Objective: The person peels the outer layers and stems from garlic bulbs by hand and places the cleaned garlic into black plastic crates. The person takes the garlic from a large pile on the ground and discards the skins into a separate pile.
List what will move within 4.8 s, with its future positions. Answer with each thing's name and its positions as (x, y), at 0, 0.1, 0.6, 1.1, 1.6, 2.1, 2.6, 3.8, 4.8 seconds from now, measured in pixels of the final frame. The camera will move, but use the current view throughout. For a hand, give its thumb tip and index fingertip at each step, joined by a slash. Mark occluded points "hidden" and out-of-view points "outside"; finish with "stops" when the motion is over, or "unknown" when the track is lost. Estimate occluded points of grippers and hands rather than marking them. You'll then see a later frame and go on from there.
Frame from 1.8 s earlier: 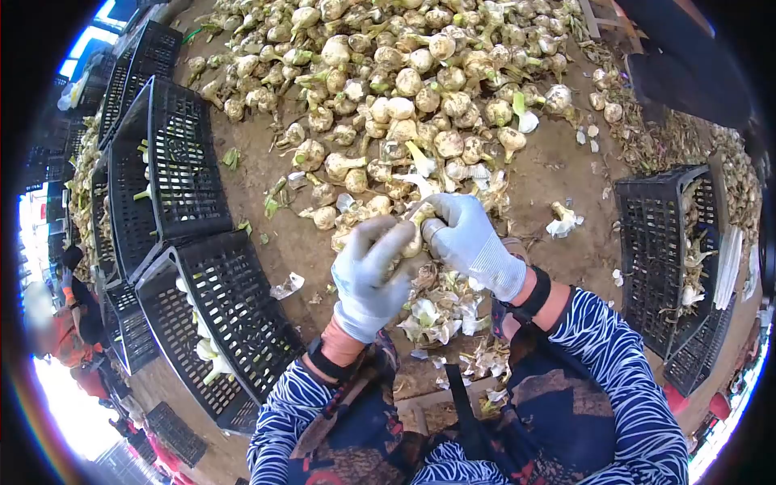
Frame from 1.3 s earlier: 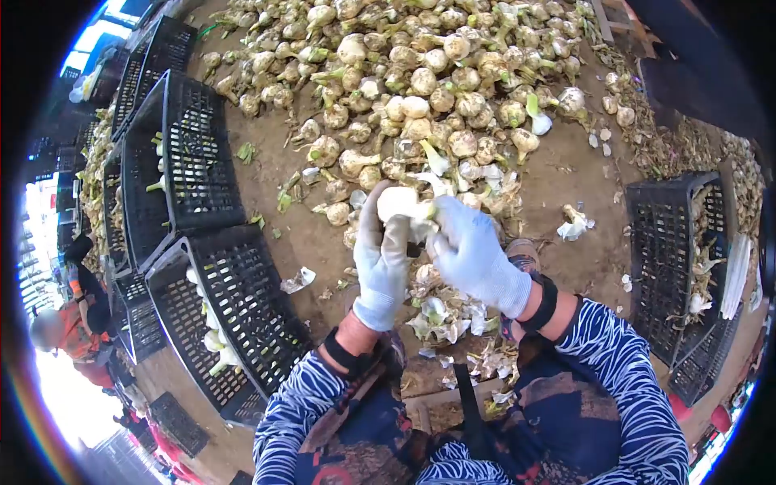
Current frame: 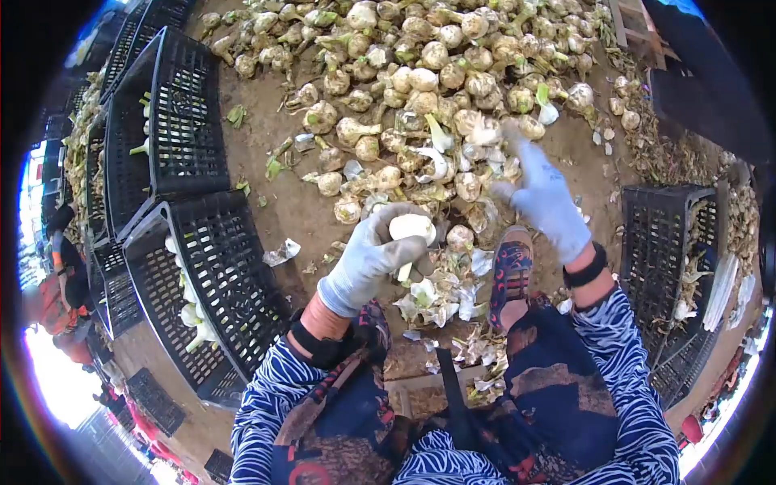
garlic bulb: (411, 229) (415, 229) (421, 235) (414, 236) (404, 235) (401, 232) (393, 223) hidden hidden
garlic bulb: hidden hidden hidden hidden hidden hidden hidden (383, 220) (408, 210)
left hand: (421, 240)/(423, 219) (418, 230)/(431, 222) (403, 223)/(439, 218) (419, 246)/(427, 216) (423, 260)/(405, 215) (422, 254)/(388, 186) (387, 211)/(393, 203) (366, 197)/(376, 195) (420, 229)/(406, 172)
right hand: (483, 181)/(487, 141) (459, 231)/(451, 182) (447, 233)/(433, 219) (437, 214)/(432, 206) (426, 231)/(418, 217) (428, 192)/(422, 204) (415, 213)/(407, 195) (406, 239)/(420, 212) (421, 200)/(429, 200)

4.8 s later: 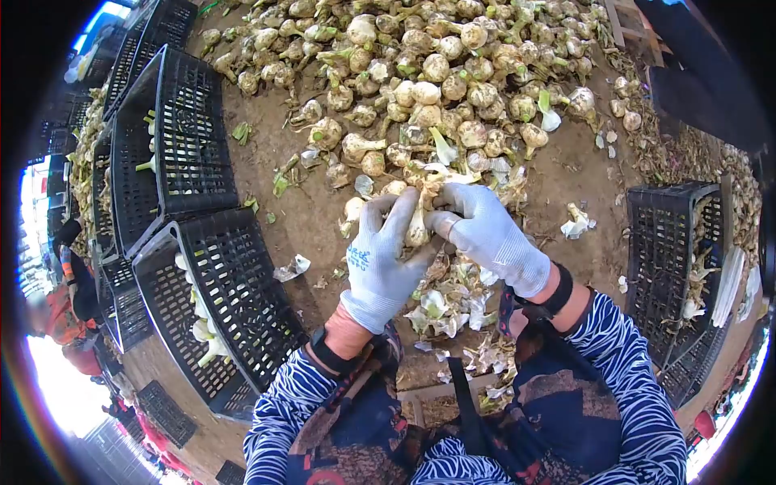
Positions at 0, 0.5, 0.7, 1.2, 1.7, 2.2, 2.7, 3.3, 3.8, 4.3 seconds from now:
garlic bulb: (416, 227) (427, 230) (421, 224) (407, 207) (407, 233) (410, 259) (413, 211) (403, 227) (398, 229) (404, 233)
left hand: (429, 245)/(413, 190) (434, 249)/(420, 197) (437, 238)/(410, 188) (419, 218)/(385, 183) (385, 201)/(429, 219) (374, 220)/(435, 253) (410, 238)/(393, 188) (408, 249)/(403, 201) (424, 236)/(383, 202) (415, 245)/(392, 210)
right hand: (429, 217)/(436, 216) (438, 214)/(444, 221) (444, 214)/(440, 217) (443, 222)/(437, 212) (455, 219)/(436, 219) (470, 196)/(467, 163) (440, 204)/(427, 201) (428, 218)/(421, 230) (423, 227)/(422, 217) (428, 229)/(433, 223)

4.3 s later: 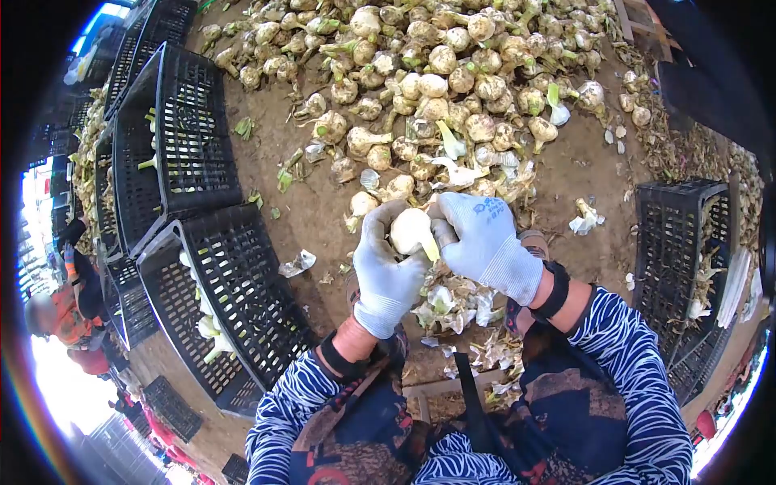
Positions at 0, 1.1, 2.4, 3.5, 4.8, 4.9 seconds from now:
garlic bulb: (411, 230) (405, 233) (263, 185) hidden hidden hidden
garlic bulb: (363, 204) hidden hidden (416, 224) (429, 218) (428, 222)
left hand: (423, 242)/(399, 207) (380, 225)/(391, 184) (234, 184)/(263, 171) (396, 203)/(415, 201) (440, 235)/(407, 182) (446, 240)/(409, 185)
right hand: (436, 226)/(441, 220) (497, 178)/(500, 161) (427, 281)/(407, 258) (426, 242)/(431, 216) (452, 213)/(439, 209) (453, 207)/(443, 196)

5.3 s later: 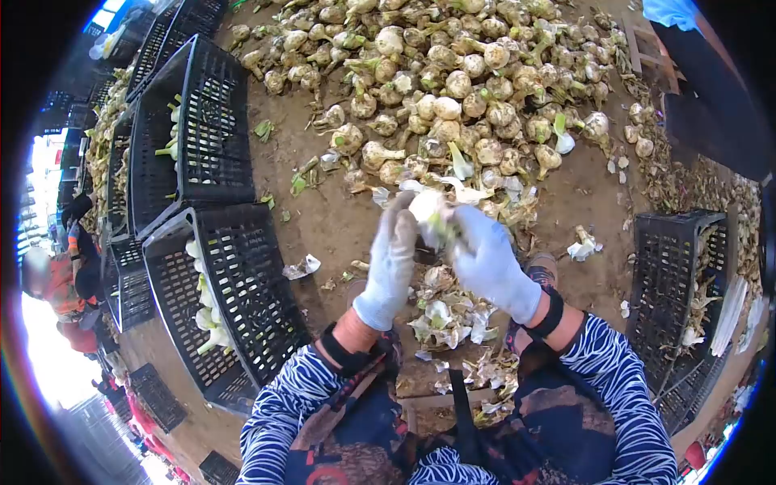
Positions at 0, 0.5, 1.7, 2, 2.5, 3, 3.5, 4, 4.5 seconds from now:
garlic bulb: (428, 209) (419, 241) (387, 247) (380, 251) (405, 262) (423, 270) (417, 272) (410, 273) (401, 275)
garlic bulb: hidden hidden hidden hidden (416, 249) (431, 233) (436, 233) (432, 229) (422, 221)
left hand: (386, 210)/(417, 201) (394, 202)/(431, 217) (368, 225)/(389, 192) (357, 231)/(389, 190) (389, 255)/(395, 233) (443, 248)/(428, 213) (453, 245)/(427, 210) (455, 242)/(424, 207) (371, 202)/(433, 222)
right hand: (444, 234)/(442, 220) (470, 218)/(448, 213) (479, 185)/(481, 171) (408, 260)/(402, 221) (461, 250)/(466, 237) (470, 233)/(473, 226) (469, 222)/(449, 215) (468, 219)/(441, 204) (474, 208)/(459, 195)

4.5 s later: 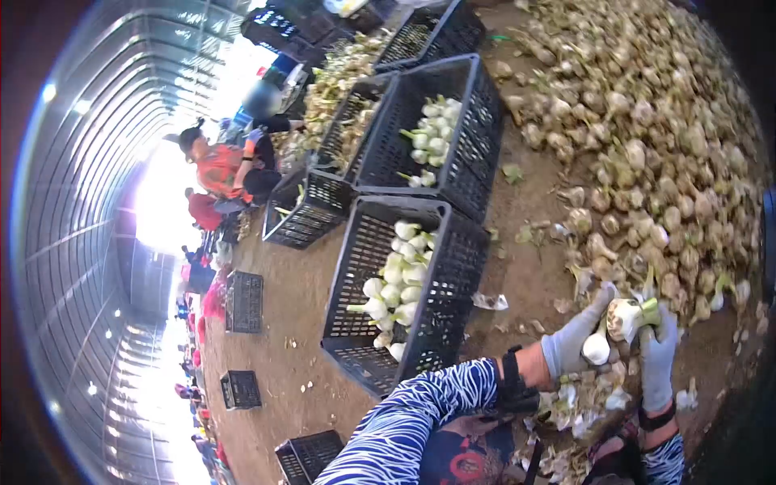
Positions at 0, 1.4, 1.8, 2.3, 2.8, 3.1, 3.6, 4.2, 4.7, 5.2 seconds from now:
garlic bulb: (595, 349) (572, 340) (580, 345) (590, 350) (608, 344) (616, 342) (605, 347) (617, 346) (607, 354) (600, 335)
garlic bulb: (623, 319) (593, 287) (606, 267) (612, 297) (639, 325) (642, 325) (631, 339) (642, 328) (624, 332) (615, 308)
left hand: (605, 289)/(632, 323) (593, 305)/(599, 280) (612, 303)/(599, 249) (611, 331)/(613, 287) (624, 327)/(639, 304) (636, 335)/(644, 310) (624, 343)/(638, 327) (633, 303)/(647, 310) (622, 304)/(640, 314) (609, 282)/(632, 299)
right hand: (652, 326)/(647, 312) (638, 286)/(622, 264) (641, 268)/(632, 243) (632, 288)/(633, 261) (657, 331)/(655, 317) (653, 332)/(655, 314) (641, 344)/(644, 338) (641, 355)/(645, 345) (663, 358)/(676, 330) (644, 359)/(650, 346)

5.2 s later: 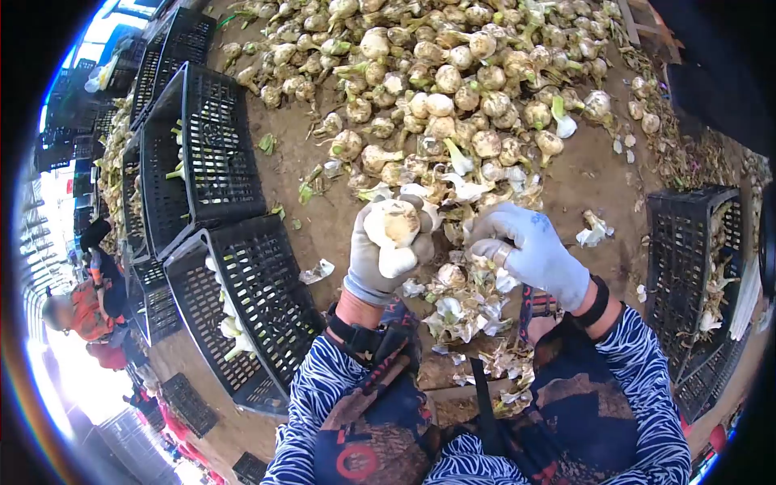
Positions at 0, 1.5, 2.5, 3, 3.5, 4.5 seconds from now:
garlic bulb: (396, 261) (414, 287) hidden hidden hidden hidden
garlic bulb: (393, 223) (426, 252) (181, 318) hidden hidden hidden
garlic bulb: (450, 275) (450, 275) (450, 275) (450, 275) (388, 223) (446, 226)
left hand: (370, 199)/(412, 199) (398, 229)/(435, 227) (155, 302)/(163, 290) (427, 264)/(432, 241) (388, 209)/(387, 202) (465, 245)/(430, 204)
right hand: (478, 251)/(476, 233) (467, 243)/(453, 235) (454, 286)/(443, 264) (509, 258)/(504, 236) (482, 173)/(474, 161) (465, 212)/(455, 213)

